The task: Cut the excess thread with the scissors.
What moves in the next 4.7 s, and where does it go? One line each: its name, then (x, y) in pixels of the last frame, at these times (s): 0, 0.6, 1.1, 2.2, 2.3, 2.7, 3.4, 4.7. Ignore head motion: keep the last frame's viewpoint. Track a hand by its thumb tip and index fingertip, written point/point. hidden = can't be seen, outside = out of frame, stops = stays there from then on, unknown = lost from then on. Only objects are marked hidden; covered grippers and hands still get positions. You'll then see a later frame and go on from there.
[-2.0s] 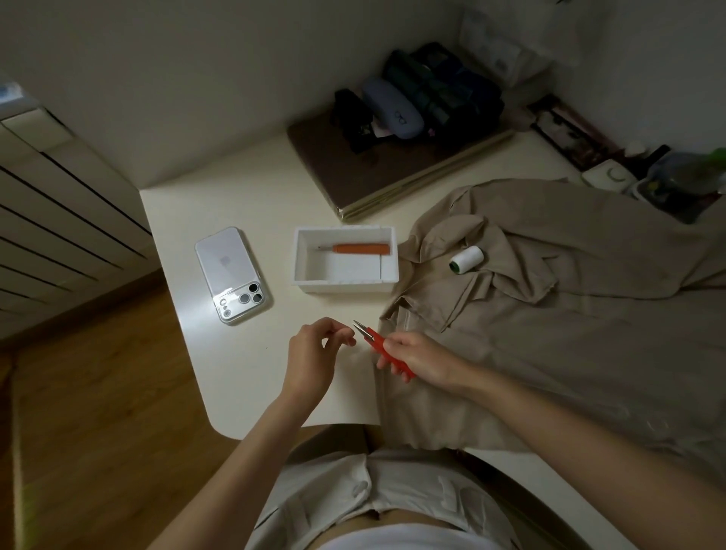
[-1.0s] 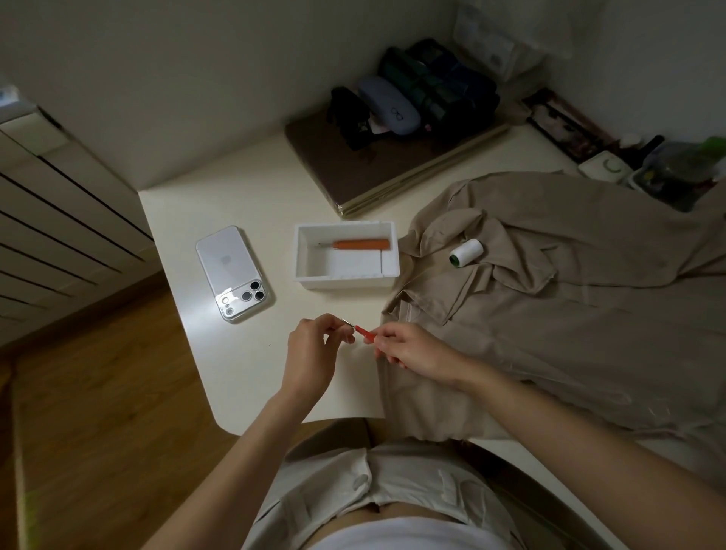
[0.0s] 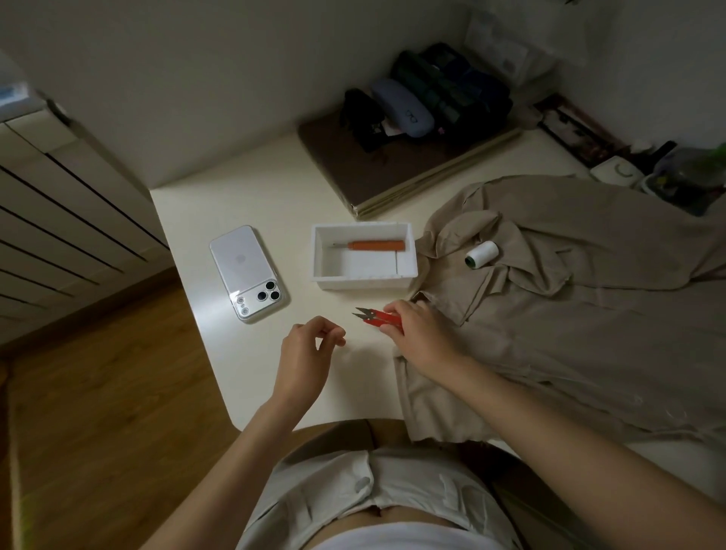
needle with white thread: hidden hidden (363, 326) (446, 318) (457, 324) (473, 330) (466, 313) (483, 291)
left hand: (338, 326)/(343, 334) (337, 319)/(341, 325) (340, 313)/(347, 313) (435, 316)/(439, 312) (445, 319)/(450, 313) (470, 324)/(475, 319) (452, 318)/(445, 295) (454, 300)/(465, 288)
right hand: (381, 319)/(383, 303) (334, 333)/(334, 316) (380, 330)/(378, 327) (462, 301)/(440, 328) (459, 301)/(439, 324) (460, 311)/(455, 313) (485, 312)/(471, 320) (489, 290)/(489, 292)

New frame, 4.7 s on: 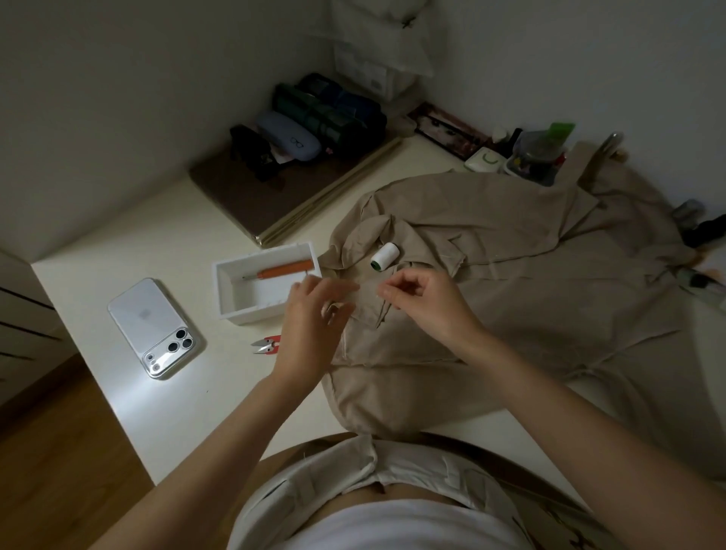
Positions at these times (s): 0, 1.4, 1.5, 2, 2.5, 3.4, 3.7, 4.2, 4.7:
needle with white thread: (372, 290) (370, 300) (367, 298) (361, 300) (356, 309) (371, 308) (375, 306) (371, 308) (361, 306)
left hand: (351, 305)/(357, 291) (365, 292)/(374, 298) (360, 291)/(372, 298) (356, 295)/(362, 293) (363, 310)/(355, 313) (363, 310)/(336, 303) (365, 308)/(347, 300) (363, 305)/(341, 300) (329, 305)/(317, 306)
right hand: (376, 288)/(375, 290) (367, 294)/(366, 303) (367, 295)/(367, 300) (365, 297)/(363, 294) (367, 316)/(368, 312) (369, 310)/(369, 307) (376, 305)/(378, 303) (373, 310)/(373, 306) (378, 307)/(378, 304)

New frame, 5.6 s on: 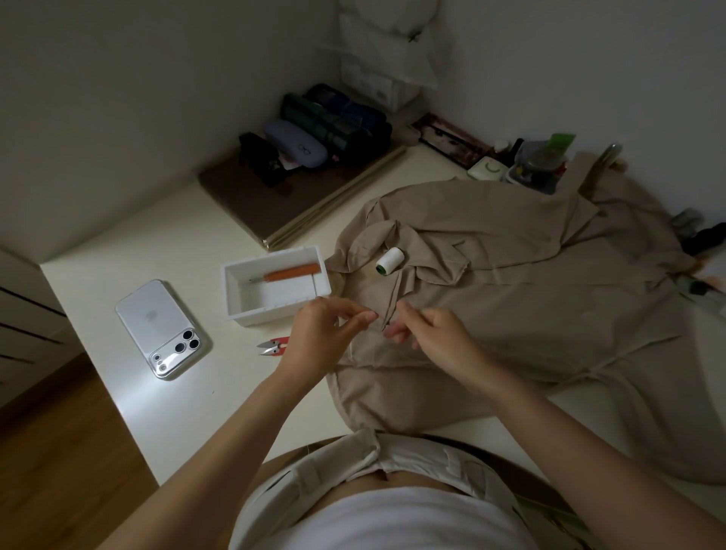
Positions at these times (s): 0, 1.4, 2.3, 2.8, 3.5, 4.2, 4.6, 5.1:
needle with white thread: (383, 322) (340, 358) (347, 357) (290, 365) (311, 354) (332, 361) (325, 362) (311, 376)
left hand: (373, 313)/(377, 313) (236, 370)/(243, 372) (206, 370)/(214, 382) (292, 364)/(305, 361) (260, 361)/(265, 326) (236, 365)/(249, 373) (236, 416)/(240, 419) (310, 359)/(313, 351)
right hand: (396, 300)/(381, 327) (359, 353)/(360, 361) (374, 351)/(377, 360) (292, 358)/(291, 364) (315, 357)/(319, 365) (352, 359)/(352, 369) (327, 345)/(325, 344) (312, 361)/(300, 361)

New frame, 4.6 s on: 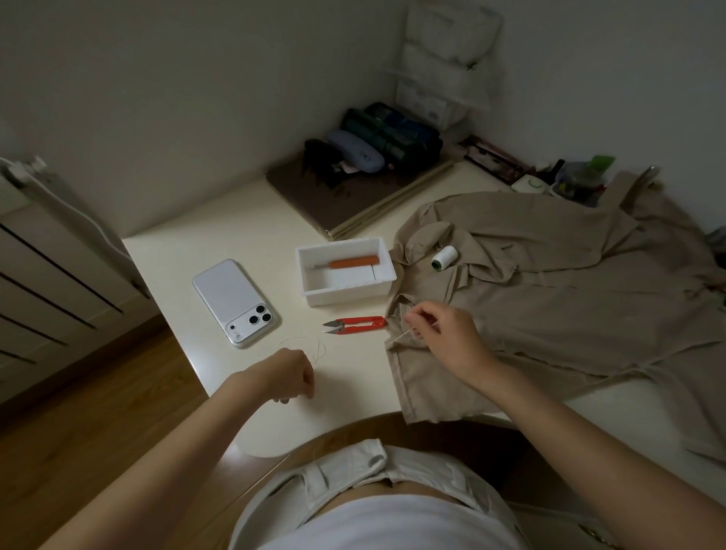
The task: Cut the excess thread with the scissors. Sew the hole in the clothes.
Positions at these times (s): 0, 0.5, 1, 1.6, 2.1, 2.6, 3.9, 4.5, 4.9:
needle with white thread: (397, 337) (397, 341) (415, 337) hidden hidden hidden hidden hidden hidden
beige shirt: (556, 298) (556, 298) (556, 298) (556, 298) (556, 298) (552, 279) (556, 287) (558, 296) (564, 288)
white thread spool: (445, 259) (445, 259) (445, 259) (445, 259) (447, 254) (435, 237) (383, 239) stops
left hand: (307, 385)/(308, 389) (394, 327)/(394, 322) (418, 334)/(413, 330) (438, 304)/(442, 288) (445, 258)/(437, 245) (441, 243)/(428, 232) (465, 285)/(461, 291) (485, 373)/(484, 359) (460, 336)/(450, 316)
right hand: (406, 318)/(402, 318) (402, 325)/(394, 323) (418, 328)/(409, 323) (451, 326)/(442, 323) (482, 320)/(479, 324) (475, 293)/(475, 297) (626, 311)/(608, 312) (552, 374)/(551, 361) (555, 342)/(558, 345)

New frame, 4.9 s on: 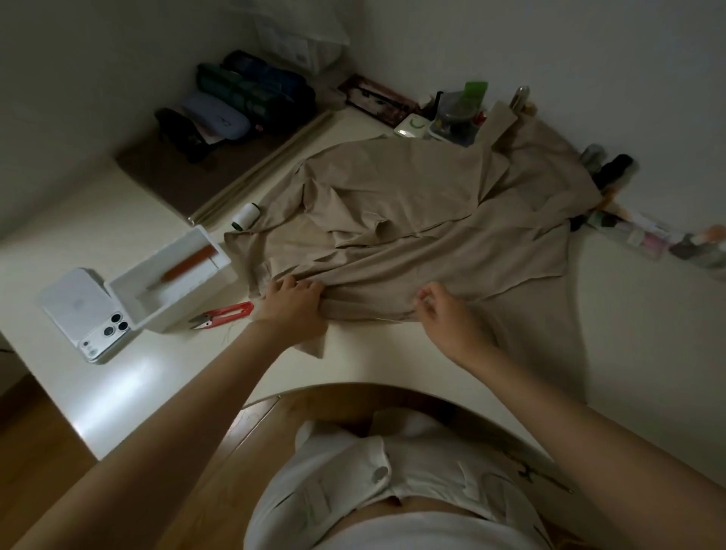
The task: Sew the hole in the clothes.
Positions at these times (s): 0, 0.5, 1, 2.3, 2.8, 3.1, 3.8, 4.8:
beige shirt: (431, 238) (421, 239) (416, 235) (411, 225) (409, 223) (411, 217) (409, 224) (406, 227)
left hand: (328, 307)/(324, 287) (399, 313)/(383, 328) (340, 295)/(349, 298) (384, 251)/(390, 251) (362, 259)/(362, 258) (358, 232)/(360, 232) (266, 306)/(281, 301) (343, 261)/(343, 262)
right hand: (415, 299)/(419, 301) (435, 326)/(432, 311) (435, 287)/(439, 283) (399, 262)/(395, 243) (395, 249)/(395, 252) (412, 244)/(423, 250) (420, 251)/(424, 257) (424, 280)/(432, 291)

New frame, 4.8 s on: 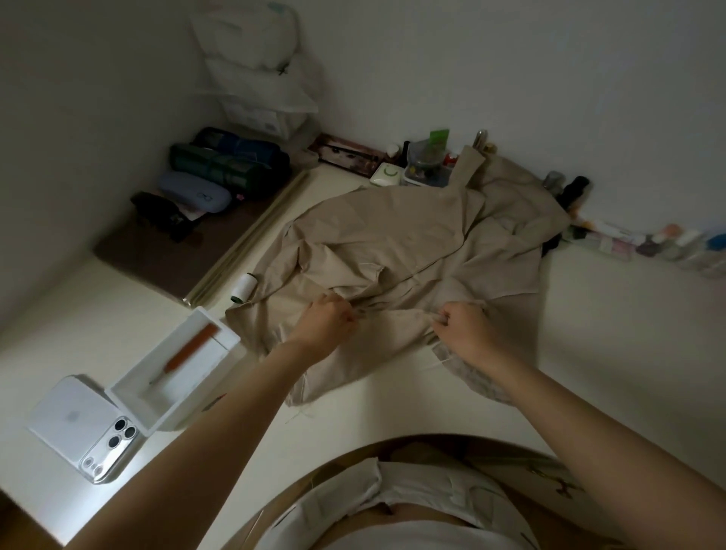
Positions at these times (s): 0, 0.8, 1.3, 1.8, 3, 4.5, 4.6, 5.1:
left hand: (355, 317)/(353, 317) (301, 314)/(292, 323) (385, 322)/(376, 290) (389, 307)/(397, 307) (391, 318)/(383, 332) (365, 318)/(350, 329) (359, 314)/(337, 326) (312, 309)/(319, 314)
right hand: (436, 321)/(449, 332) (430, 315)/(442, 326) (415, 317)/(424, 324) (441, 308)/(443, 314) (430, 316)/(448, 326) (400, 316)/(414, 323) stops

